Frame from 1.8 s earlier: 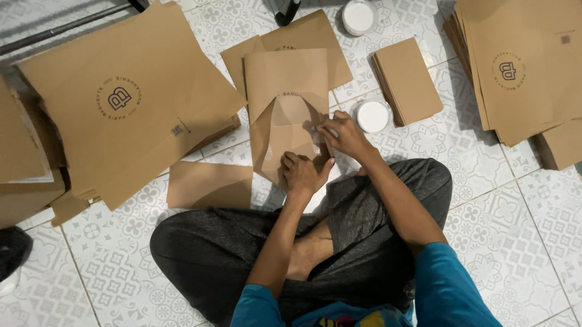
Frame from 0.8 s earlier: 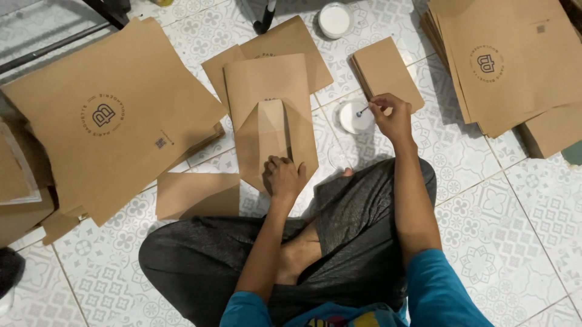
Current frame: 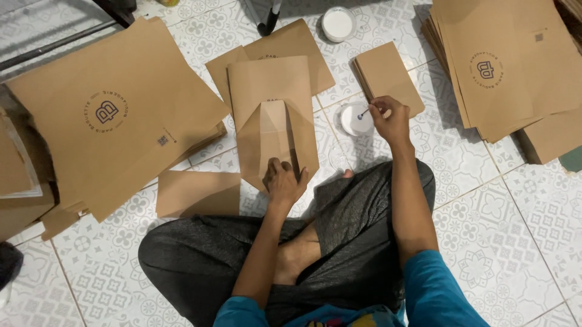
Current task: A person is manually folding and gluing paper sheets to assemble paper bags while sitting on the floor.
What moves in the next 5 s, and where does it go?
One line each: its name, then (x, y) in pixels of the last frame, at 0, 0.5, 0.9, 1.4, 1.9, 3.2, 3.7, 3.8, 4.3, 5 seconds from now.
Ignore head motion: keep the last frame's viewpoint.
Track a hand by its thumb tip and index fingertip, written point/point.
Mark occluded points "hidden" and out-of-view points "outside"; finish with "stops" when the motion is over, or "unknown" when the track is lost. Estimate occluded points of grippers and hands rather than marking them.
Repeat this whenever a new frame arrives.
small thin glue brush: (366, 112) (367, 110) (311, 121) (282, 157) (281, 136) (280, 138) (281, 137) (282, 153) (282, 154) (307, 116)
left hand: (306, 170)/(284, 165) (303, 179)/(280, 169) (306, 182)/(282, 174) stops
right hand: (371, 107)/(372, 103) (380, 102)/(380, 96) (322, 117)/(323, 109) (286, 155)/(284, 152) (285, 135)/(284, 132) (285, 141)/(284, 139) (286, 137)/(285, 135) (285, 150)/(283, 147) (284, 150)/(283, 148) (316, 113)/(317, 109)

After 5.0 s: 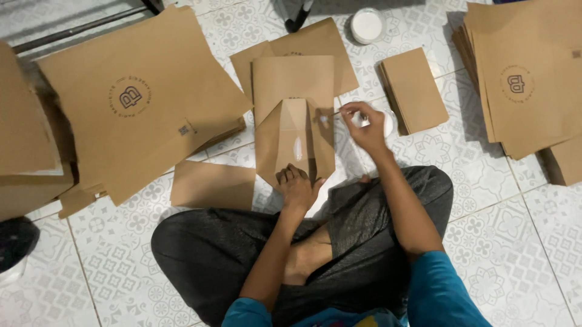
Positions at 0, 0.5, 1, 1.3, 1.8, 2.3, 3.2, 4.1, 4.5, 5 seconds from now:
small thin glue brush: (332, 115) (385, 121) (388, 118) (389, 116) (306, 147) (308, 135) (303, 145) (300, 136) (351, 101) (308, 146)
left hand: (325, 178)/(297, 170) (324, 175)/(297, 170) (324, 175)/(297, 169) (323, 175)/(296, 171) (326, 175)/(299, 170) (327, 175)/(300, 171) (326, 175)/(299, 169) (326, 175)/(299, 170) (318, 172)/(298, 167) (275, 156)/(275, 147)
right hand: (341, 113)/(342, 109) (392, 121)/(390, 116) (397, 117)/(396, 113) (401, 113)/(401, 108) (314, 146)/(311, 143) (316, 137)/(315, 135) (310, 147)/(307, 145) (306, 138)/(304, 135) (362, 100)/(369, 97) (322, 130)/(321, 126)

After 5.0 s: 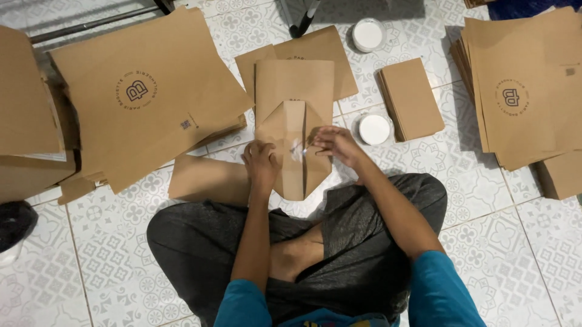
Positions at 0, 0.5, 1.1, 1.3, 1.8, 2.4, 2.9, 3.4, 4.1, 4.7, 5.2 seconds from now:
partly folded brown paper bag: (294, 127) (294, 129) (295, 126) (296, 132) (297, 134) (297, 134) (297, 135) stops
small thin glue brush: (306, 148) (308, 143) (388, 122) (383, 122) (386, 121) (385, 124) (392, 119) (351, 114) (276, 145) stops
left hand: (274, 157)/(274, 148) (285, 173)/(283, 154) (300, 151)/(284, 149) (286, 165)/(287, 155) (287, 164)/(278, 148) (287, 165)/(275, 143) (288, 166)/(273, 141) (293, 167)/(275, 140) (293, 168)/(273, 145) stops
right hand: (321, 134)/(320, 129) (324, 129)/(323, 126) (395, 118)/(398, 113) (389, 120)/(389, 116) (393, 118)/(394, 114) (393, 120)/(395, 116) (404, 114)/(407, 110) (358, 112)/(360, 106) (282, 145)/(280, 142) stops

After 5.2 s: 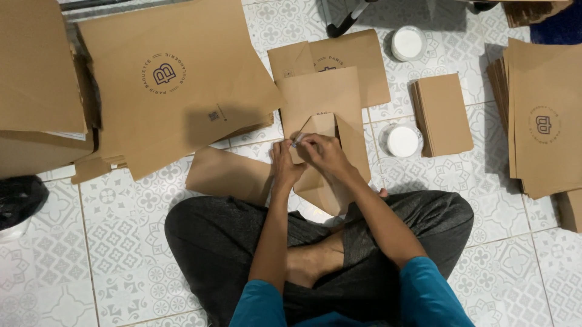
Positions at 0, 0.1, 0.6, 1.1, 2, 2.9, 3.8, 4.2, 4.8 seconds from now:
small thin glue brush: (298, 143) (303, 135) (302, 141) (307, 140) (315, 127) (417, 122) (415, 138) (420, 138) (358, 120)
right hand: (304, 143)/(303, 141) (310, 136)/(309, 135) (307, 142)/(305, 139) (313, 141)/(310, 138) (320, 133)/(319, 131) (429, 118)/(436, 115) (420, 136)/(423, 131) (427, 137)/(429, 132) (365, 122)/(366, 117)

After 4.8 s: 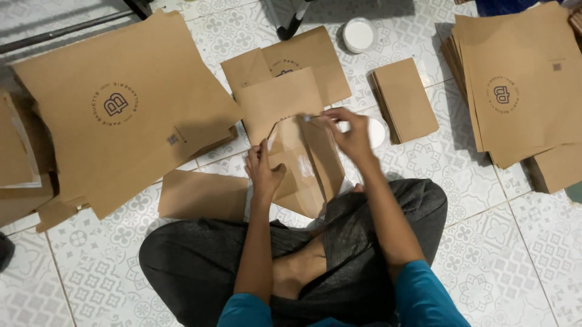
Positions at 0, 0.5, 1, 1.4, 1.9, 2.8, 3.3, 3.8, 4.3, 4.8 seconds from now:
small thin glue brush: (315, 118) (287, 124) (290, 120) (296, 118) (297, 118) (286, 133) (271, 150) (296, 122) (315, 122) (320, 121)
right hand: (322, 119)/(322, 114) (293, 127)/(291, 124) (297, 126)/(295, 122) (303, 123)/(300, 122) (304, 124)/(302, 121) (293, 135)/(292, 133) (279, 150)/(278, 148) (301, 128)/(300, 126) (322, 121)/(323, 118) (330, 122)/(329, 118)

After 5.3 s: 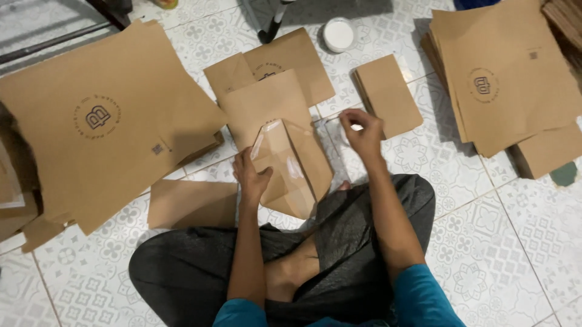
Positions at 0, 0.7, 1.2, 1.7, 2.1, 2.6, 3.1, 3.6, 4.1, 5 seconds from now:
small thin glue brush: (331, 119) (369, 127) (369, 128) (375, 125) (370, 128) (374, 120) (345, 120) (300, 125) (309, 126) (313, 129)
right hand: (341, 118)/(342, 115) (373, 126)/(373, 121) (374, 126)/(373, 121) (384, 121)/(385, 115) (376, 125)/(376, 120) (385, 117)/(387, 114) (354, 119)/(355, 115) (309, 124)/(308, 120) (318, 124)/(316, 121) (319, 127)/(317, 125)

